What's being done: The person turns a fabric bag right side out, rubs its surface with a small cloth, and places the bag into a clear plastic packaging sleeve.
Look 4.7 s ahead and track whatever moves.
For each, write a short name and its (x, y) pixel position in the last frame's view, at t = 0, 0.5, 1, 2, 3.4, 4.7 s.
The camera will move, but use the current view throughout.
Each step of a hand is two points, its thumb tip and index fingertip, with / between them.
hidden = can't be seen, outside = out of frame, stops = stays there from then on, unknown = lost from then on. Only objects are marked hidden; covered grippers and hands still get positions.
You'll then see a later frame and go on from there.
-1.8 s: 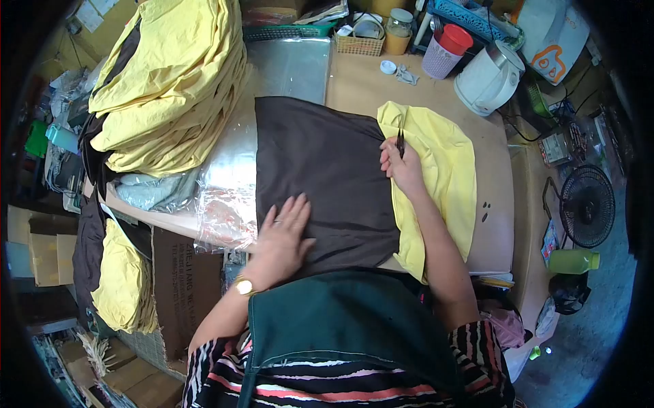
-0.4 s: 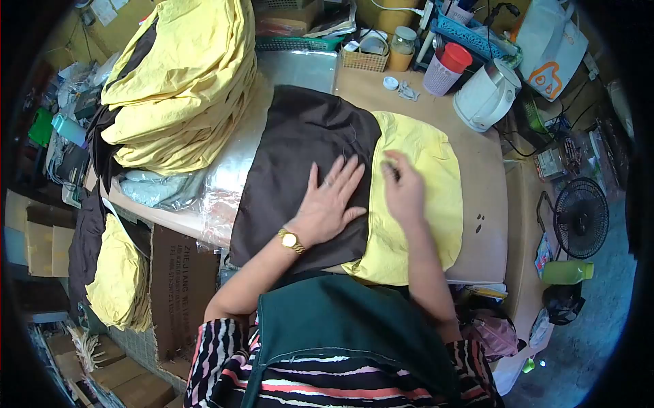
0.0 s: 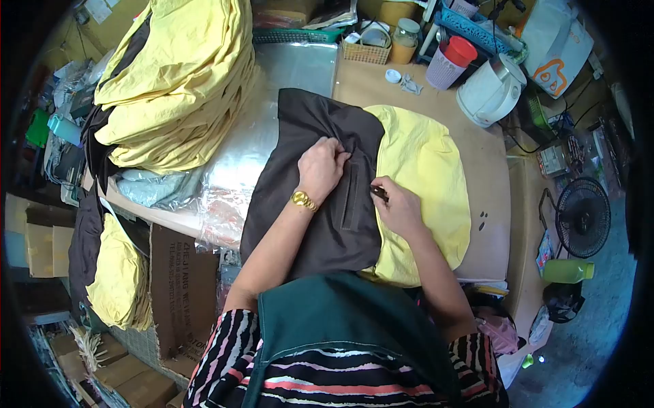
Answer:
yellow fabric bag with dark brown lining: (360, 189) (364, 188) (372, 190) (338, 213) (358, 238) (354, 224)
black thread snips: (379, 192) (370, 164) (380, 175) (344, 150) (369, 158) (427, 113)
left hand: (347, 154)/(338, 147) (340, 149)/(344, 152) (302, 155)/(301, 155) (202, 135)/(220, 133) (267, 195)/(283, 207) (319, 176)/(317, 153)
right hand: (377, 194)/(378, 180) (367, 169)/(372, 158) (373, 175)/(384, 163) (313, 153)/(335, 153) (340, 168)/(353, 144) (385, 109)/(388, 114)

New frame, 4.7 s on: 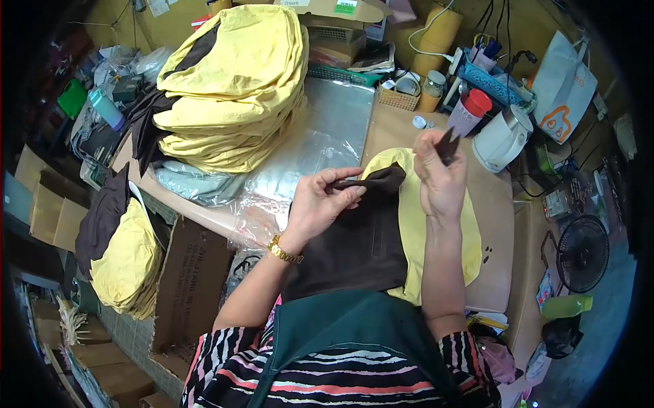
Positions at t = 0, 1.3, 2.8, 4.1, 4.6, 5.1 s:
yellow fabric bag with dark brown lining: (383, 233) (382, 242) (397, 217) (398, 194) (394, 192) (399, 200)
black thread snips: (447, 147) (375, 176) hidden (360, 205) (349, 205) (383, 190)
left hand: (361, 190)/(360, 173) (348, 173)/(342, 182) (304, 192)/(312, 204) (322, 209)/(320, 221) (324, 204)/(322, 214) (331, 211)/(328, 221)
right hand: (419, 142)/(420, 146) (365, 191)/(380, 172) (381, 160)/(374, 139) (360, 212)/(363, 196) (352, 210)/(353, 199) (375, 189)/(383, 182)

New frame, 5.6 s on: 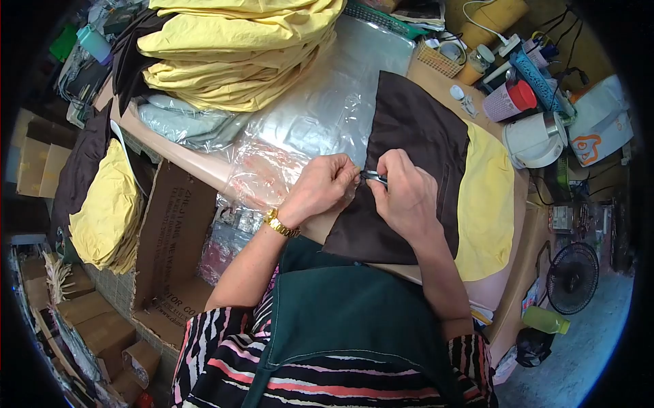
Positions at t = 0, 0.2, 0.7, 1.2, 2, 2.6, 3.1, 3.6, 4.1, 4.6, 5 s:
yellow fabric bag with dark brown lining: (434, 171) (435, 173) (443, 187) (449, 186) (449, 174) (446, 188) (457, 188) (465, 178) (475, 180) (482, 180) (484, 183)
black thread snips: (374, 176) (385, 163) (436, 168) (433, 174) (397, 175) (419, 149) (460, 139) (413, 171) (467, 172) (435, 180) (408, 192)
left hand: (356, 168)/(348, 180) (349, 156)/(343, 169) (350, 139)/(343, 151) (390, 173)/(375, 176) (367, 166)/(375, 173) (358, 134)/(357, 146) (384, 138)/(379, 152) (397, 185)/(384, 185) (396, 184)/(399, 170) (368, 166)/(380, 177) (373, 169)/(384, 183)
right hand: (375, 182)/(386, 171) (380, 171)/(393, 157) (425, 156)/(429, 164) (425, 162)/(427, 172) (396, 177)/(406, 172) (406, 143)/(415, 144) (448, 127)/(444, 136) (402, 159)/(403, 157) (448, 156)/(453, 172) (428, 183)/(443, 165) (409, 200)/(420, 201)

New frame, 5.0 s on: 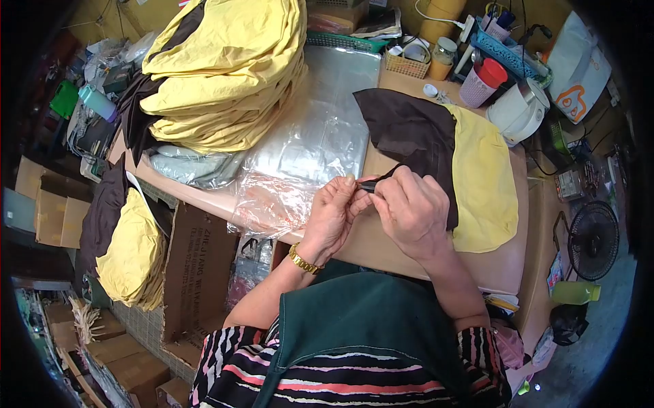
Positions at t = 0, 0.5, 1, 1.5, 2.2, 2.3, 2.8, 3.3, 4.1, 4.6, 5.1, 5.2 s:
yellow fabric bag with dark brown lining: (448, 163) (416, 166) (391, 174) (337, 110) (381, 165) (380, 163) (385, 166) (405, 172) (407, 195) (409, 196) (415, 194) (417, 199)
black thread snips: (370, 187) (448, 181) (432, 95) (432, 98) stops
left hand: (345, 176)/(357, 187) (306, 191)/(319, 201) (262, 186)/(265, 182) (161, 143)/(166, 108) (377, 251)/(386, 233) (394, 247)/(394, 234) (392, 172)/(385, 154) (438, 249)/(450, 222) (399, 215)/(394, 200) (399, 202)/(398, 193) (415, 227)/(402, 201) (418, 226)/(407, 205)
right hand: (378, 195)/(385, 193) (435, 177)/(447, 159) (428, 105)/(431, 100) (459, 18)/(448, 5) (448, 207)/(453, 187) (442, 223)/(449, 199) (432, 245)/(435, 228) (436, 215)/(437, 204) (434, 225)/(437, 203) (428, 229)/(433, 211) (434, 224)/(439, 210) (431, 231)/(437, 216)

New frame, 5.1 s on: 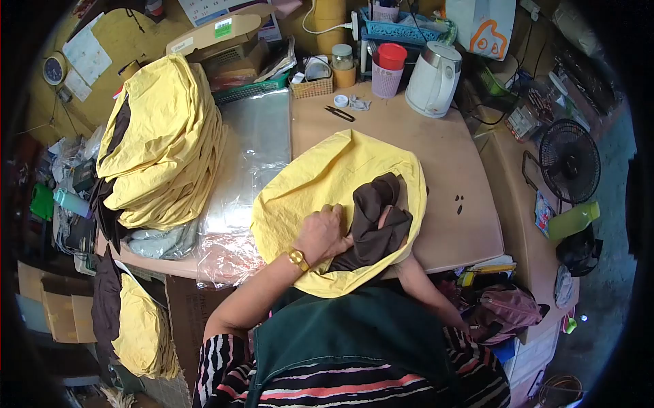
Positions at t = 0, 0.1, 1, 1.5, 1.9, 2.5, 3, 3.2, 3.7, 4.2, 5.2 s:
yellow fabric bag with dark brown lining: (341, 206) (345, 209) (333, 171) (325, 127) (304, 169) (343, 219) (306, 142) (342, 252) (326, 202) (329, 202) (332, 208)
left hand: (355, 235)/(334, 216) (358, 233)/(341, 218) (339, 172)/(354, 164) (317, 196)/(307, 164) (341, 194)/(348, 160) (268, 249)/(254, 237) (200, 150)/(173, 114) (241, 250)/(237, 220) (280, 276)/(273, 248) (341, 238)/(342, 222) (293, 262)/(288, 248)
right hand: (367, 227)/(369, 211) (367, 233)/(369, 218) (340, 168)/(342, 155) (327, 148)/(325, 132) (366, 240)/(354, 233) (400, 204)/(395, 182) (418, 104)/(410, 69) (439, 225)/(437, 203) (374, 257)/(382, 235) (334, 266)/(335, 236) (397, 231)/(389, 229)

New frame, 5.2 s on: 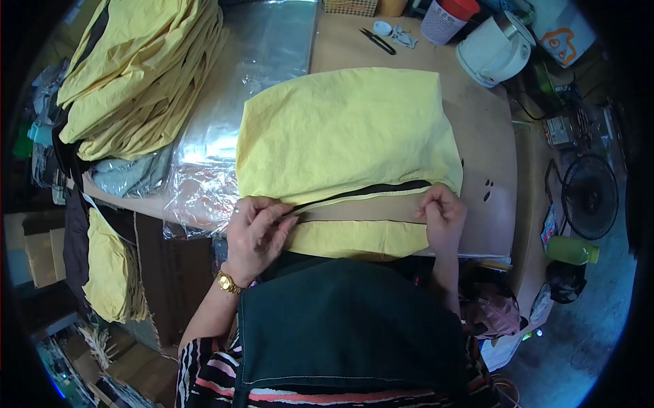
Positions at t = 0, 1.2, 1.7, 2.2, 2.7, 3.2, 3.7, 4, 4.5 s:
yellow fabric bag with dark brown lining: (349, 153) (349, 155) (357, 145) (367, 136) (347, 159) (341, 142) (324, 138) stops
small gray cloth: (404, 37) (404, 37) (404, 37) (404, 37) (404, 37) (404, 37) (419, 44) (385, 151) (322, 175)
left hand: (292, 222)/(288, 205) (276, 222)/(263, 225) (298, 236)/(286, 240) (322, 227)/(293, 226) (257, 230)/(237, 230) (232, 59)/(217, 45) (293, 158)/(286, 118) (299, 163)/(291, 124) (296, 161)/(289, 123)
right hand: (424, 204)/(417, 201) (308, 224)/(309, 221) (320, 219)/(317, 207) (327, 218)/(323, 211) (461, 193)/(461, 187) (441, 80)/(433, 74) (429, 29)/(429, 35) (391, 149)/(391, 139) (333, 185)/(327, 183)

